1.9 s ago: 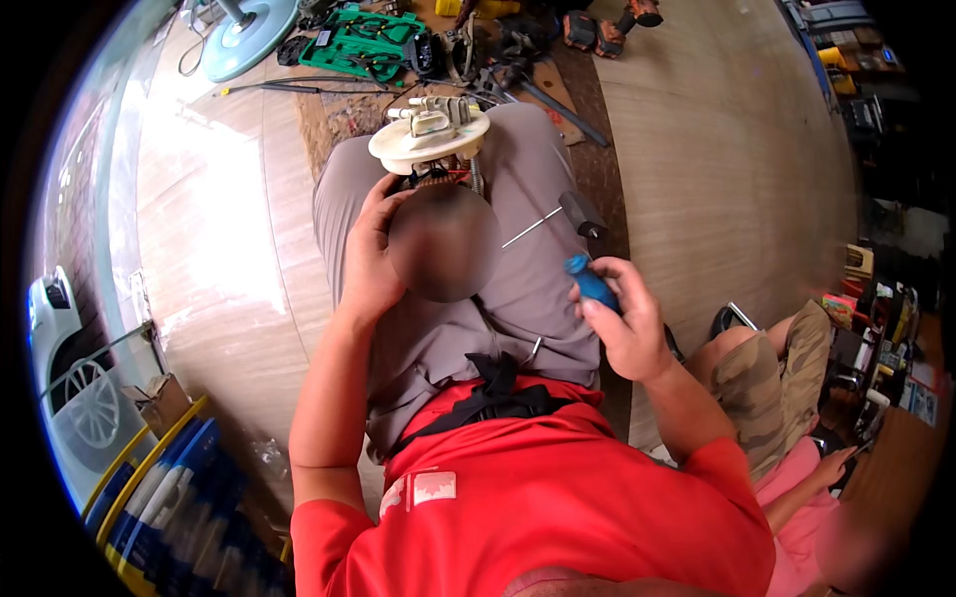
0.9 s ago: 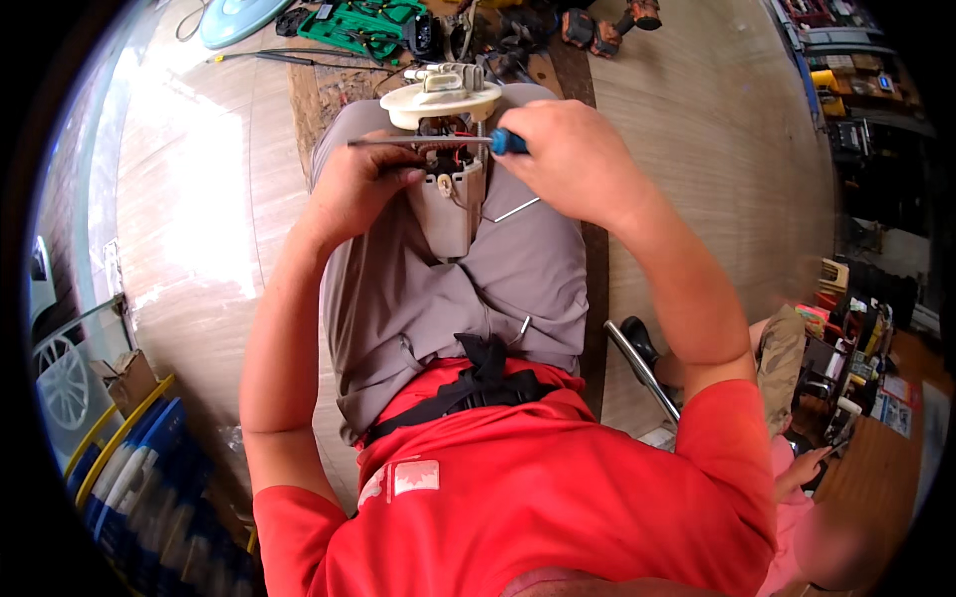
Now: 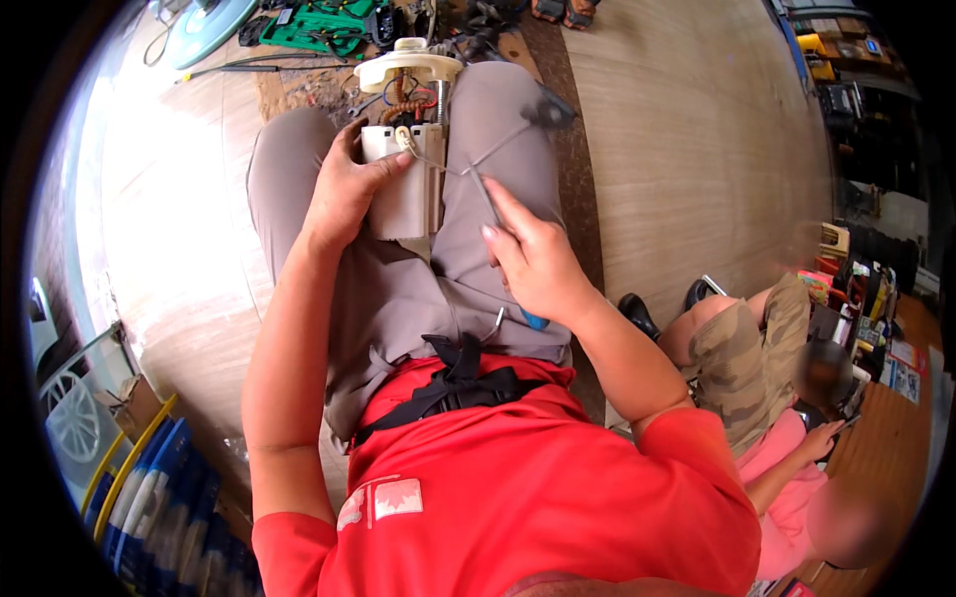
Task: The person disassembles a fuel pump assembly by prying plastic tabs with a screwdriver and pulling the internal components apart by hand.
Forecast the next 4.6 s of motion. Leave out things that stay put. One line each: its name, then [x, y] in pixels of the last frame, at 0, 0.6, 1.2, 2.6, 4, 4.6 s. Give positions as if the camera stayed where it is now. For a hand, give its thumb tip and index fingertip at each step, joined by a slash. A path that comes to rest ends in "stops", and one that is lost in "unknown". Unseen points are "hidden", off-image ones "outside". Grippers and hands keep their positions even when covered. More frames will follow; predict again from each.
white plastic fuel pump assembly: [405, 146] [421, 143] [439, 146] stops
blue-handled flathead screwdriver: [500, 239] [500, 225] [508, 223] [518, 217] [504, 230] [495, 216]
black fuel level sensor with float arm: [403, 136] [414, 137] [434, 143] stops
left hand: [408, 158]/[373, 120] [436, 169]/[416, 127] [447, 168]/[405, 121] [420, 159]/[404, 120] [435, 156]/[411, 125] [411, 139]/[409, 125]
right hand: [490, 236]/[488, 188] [473, 192]/[462, 153] [478, 189]/[462, 153] [481, 183]/[457, 148] [462, 188]/[447, 156] [458, 194]/[446, 152]

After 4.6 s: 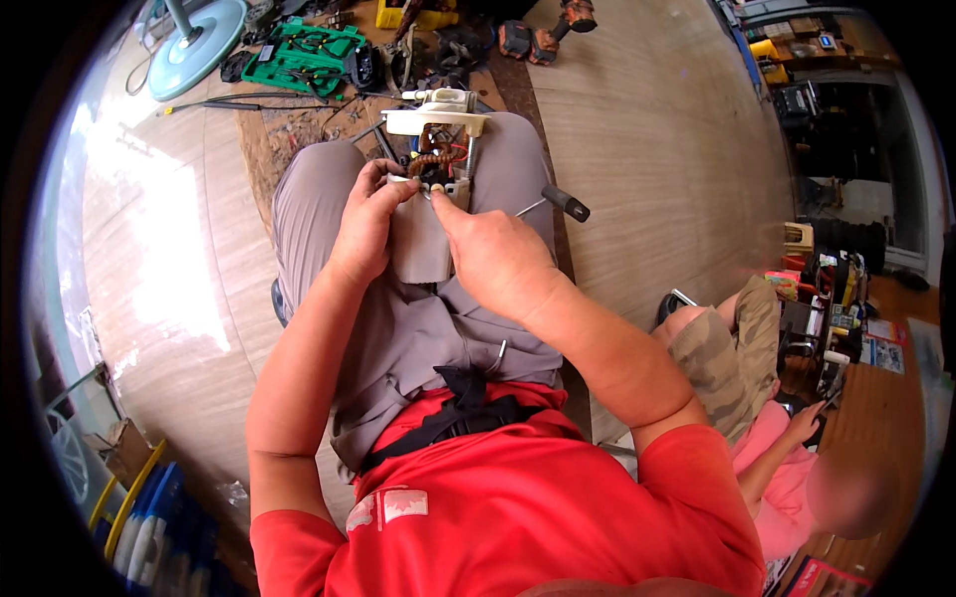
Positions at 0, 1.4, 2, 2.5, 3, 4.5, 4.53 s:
blue-handled flathead screwdriver: [490, 254] [520, 232] [507, 233] [492, 239] [512, 228] [480, 236] [480, 236]
right hand: [456, 235]/[442, 195] [500, 224]/[480, 190] [490, 225]/[466, 202] [470, 218]/[456, 187] [497, 214]/[467, 186] [457, 207]/[450, 175] [457, 206]/[450, 175]

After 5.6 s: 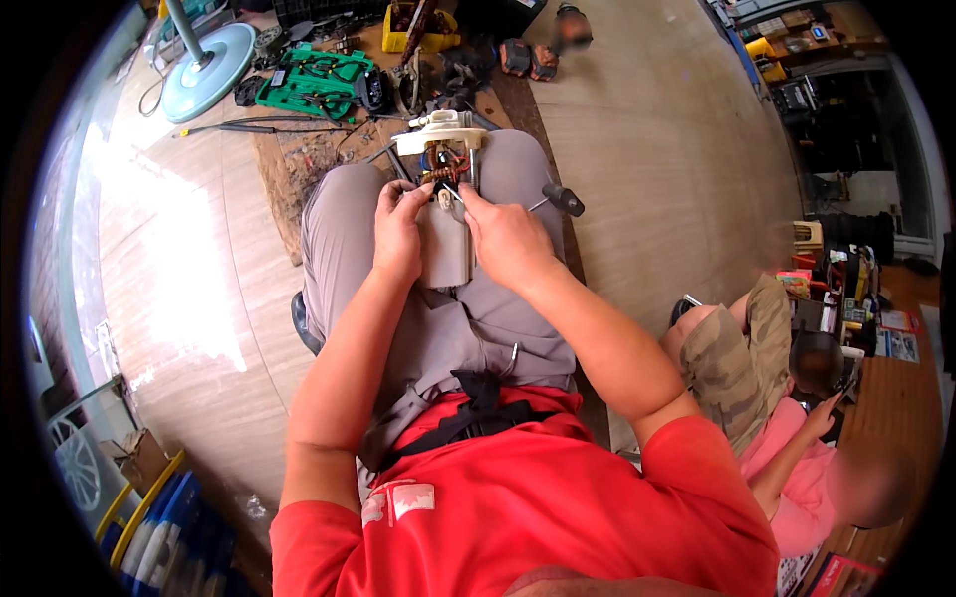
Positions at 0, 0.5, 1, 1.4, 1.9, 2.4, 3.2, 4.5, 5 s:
blue-handled flathead screwdriver: [496, 242] [524, 229] [522, 229] [505, 349] [508, 286] [503, 279] [483, 267] [486, 207] [487, 205]
black fuel level sensor with float arm: [444, 196] [461, 225] [461, 223] [458, 218] [450, 215] [444, 218] [427, 208] [443, 199] [443, 203]
left hand: [424, 185]/[419, 185] [451, 246]/[419, 201] [451, 245]/[422, 203] [445, 235]/[420, 196] [446, 230]/[415, 183] [469, 241]/[410, 180] [455, 219]/[394, 190] [423, 210]/[424, 194] [421, 201]/[424, 196]
right hand: [474, 218]/[466, 190] [491, 217]/[488, 197] [475, 214]/[471, 196] [484, 309]/[465, 315] [503, 289]/[485, 259] [502, 268]/[477, 260] [479, 264]/[460, 235] [456, 190]/[462, 193] [454, 192]/[454, 194]

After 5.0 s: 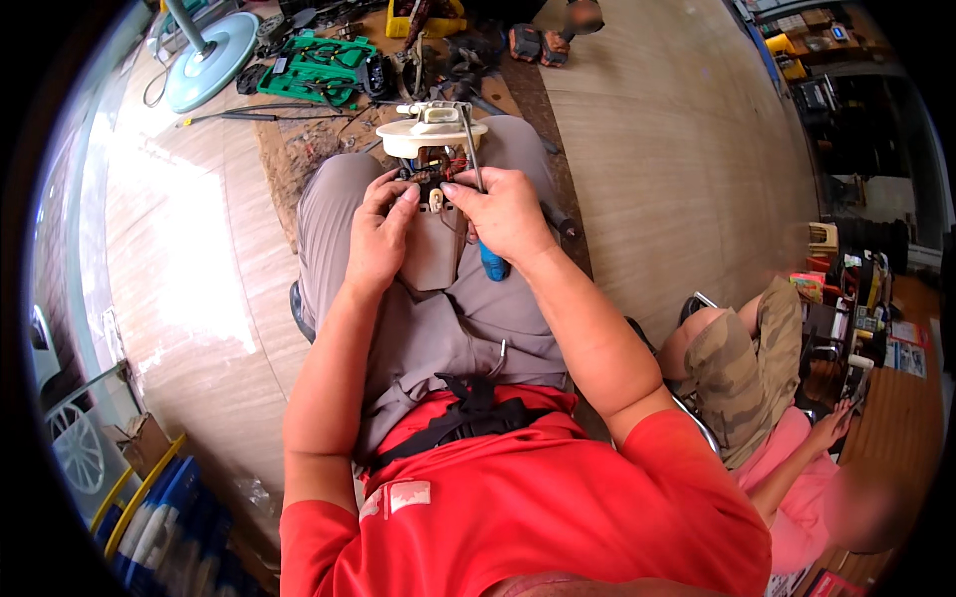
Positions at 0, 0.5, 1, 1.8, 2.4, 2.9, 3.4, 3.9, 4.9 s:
white plastic fuel pump assembly: [433, 191] [432, 193] [433, 191] [438, 199] [413, 195] [420, 198] [413, 192] [420, 195] [421, 204]
blue-handled flathead screwdriver: [481, 199] [484, 203] [482, 197] [495, 222] [463, 207] [476, 211] [463, 205] [474, 209] [466, 228]
black fuel level sensor with float arm: [435, 196] [436, 201] [437, 199] [447, 224] [417, 212] [425, 212] [416, 202] [425, 208] [424, 228]
left hand: [412, 193]/[417, 188] [412, 197]/[420, 193] [415, 201]/[420, 188] [429, 229]/[429, 209] [401, 209]/[404, 202] [410, 213]/[407, 202] [400, 201]/[406, 194] [410, 211]/[410, 201] [407, 227]/[406, 215]
right hand: [445, 185]/[447, 186] [445, 194]/[443, 201] [444, 183]/[443, 193] [458, 221]/[455, 210] [426, 202]/[424, 204] [434, 201]/[434, 211] [427, 190]/[423, 199] [437, 201]/[432, 202] [437, 228]/[447, 225]

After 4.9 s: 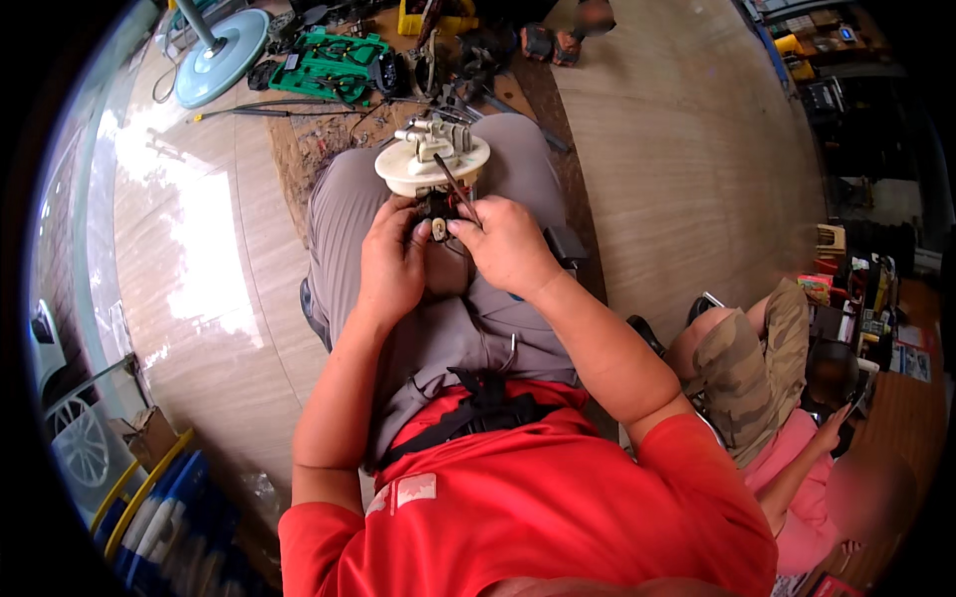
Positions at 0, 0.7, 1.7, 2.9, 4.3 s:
white plastic fuel pump assembly: [436, 201] [428, 204] [434, 210] [455, 143] [360, 172]
blue-handled flathead screwdriver: [481, 225] [488, 220] [548, 175] hidden hidden
black fuel level sensor with float arm: [439, 225] [438, 217] [522, 184] [559, 146] [443, 101]
left hand: [423, 224]/[421, 212] [423, 216]/[423, 208] [445, 279]/[395, 229] [477, 229]/[406, 162] [426, 214]/[413, 179]
right hand: [452, 225]/[462, 223] [452, 209]/[451, 225] [528, 201]/[536, 152] [543, 152]/[549, 99] [438, 131]/[419, 68]

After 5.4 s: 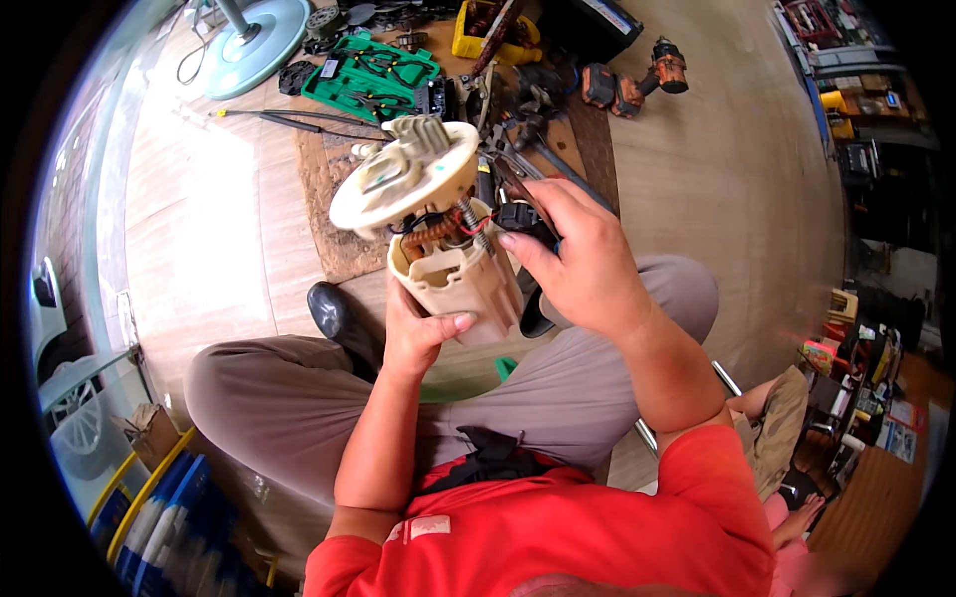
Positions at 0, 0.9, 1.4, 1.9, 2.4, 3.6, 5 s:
white plastic fuel pump assembly: [438, 231] [450, 242] [438, 227] [471, 231] [491, 246] [489, 247] [482, 283]
blue-handled flathead screwdriver: [541, 216] [543, 233] [576, 226] [591, 228] [582, 230] [560, 204] [521, 187]
black fuel level sensor with float arm: [521, 221] [512, 213] [507, 193] hidden hidden hidden hidden
left hand: [472, 321]/[426, 234] [452, 311]/[454, 245] [481, 305]/[416, 229] [498, 314]/[424, 231] [505, 333]/[442, 237] [510, 341]/[442, 236] [468, 347]/[446, 261]
right hand: [514, 241]/[519, 194] [512, 241]/[517, 190] [540, 230]/[555, 173] [531, 251]/[552, 172] [515, 265]/[534, 173] [504, 245]/[522, 186] [489, 222]/[517, 183]

